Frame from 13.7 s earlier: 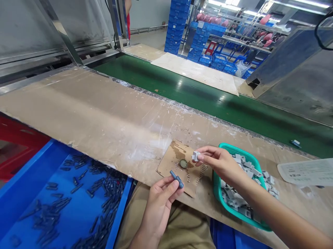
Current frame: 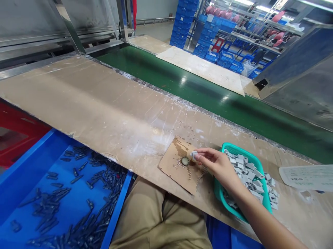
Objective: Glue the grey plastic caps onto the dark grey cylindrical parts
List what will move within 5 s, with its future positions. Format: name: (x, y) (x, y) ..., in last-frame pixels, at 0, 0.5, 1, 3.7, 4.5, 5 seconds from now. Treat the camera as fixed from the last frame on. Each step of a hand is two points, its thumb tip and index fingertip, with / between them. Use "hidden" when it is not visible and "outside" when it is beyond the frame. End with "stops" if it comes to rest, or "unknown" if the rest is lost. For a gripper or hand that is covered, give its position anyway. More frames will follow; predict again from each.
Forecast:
grey plastic cap: (194, 156) (190, 156) (251, 155) (304, 134) (304, 134) hidden
grey plastic cap: hidden hidden hidden hidden (256, 166) (194, 157)
right hand: (195, 155)/(193, 153) (187, 160)/(184, 153) (245, 158)/(235, 149) (242, 177)/(244, 175) (260, 165)/(251, 157) (197, 160)/(197, 149)

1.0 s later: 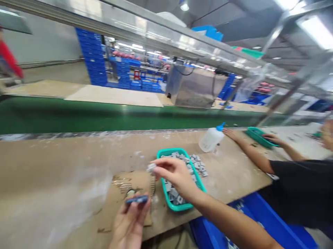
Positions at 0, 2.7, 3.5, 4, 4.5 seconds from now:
grey plastic cap: (151, 168) (192, 123) (192, 123) hidden hidden
grey plastic cap: hidden hidden (171, 166) (131, 193) (128, 200)
right hand: (150, 172)/(147, 168) (178, 175)/(179, 173) (172, 164)/(168, 161) (132, 194)/(132, 181) (128, 202)/(132, 193)

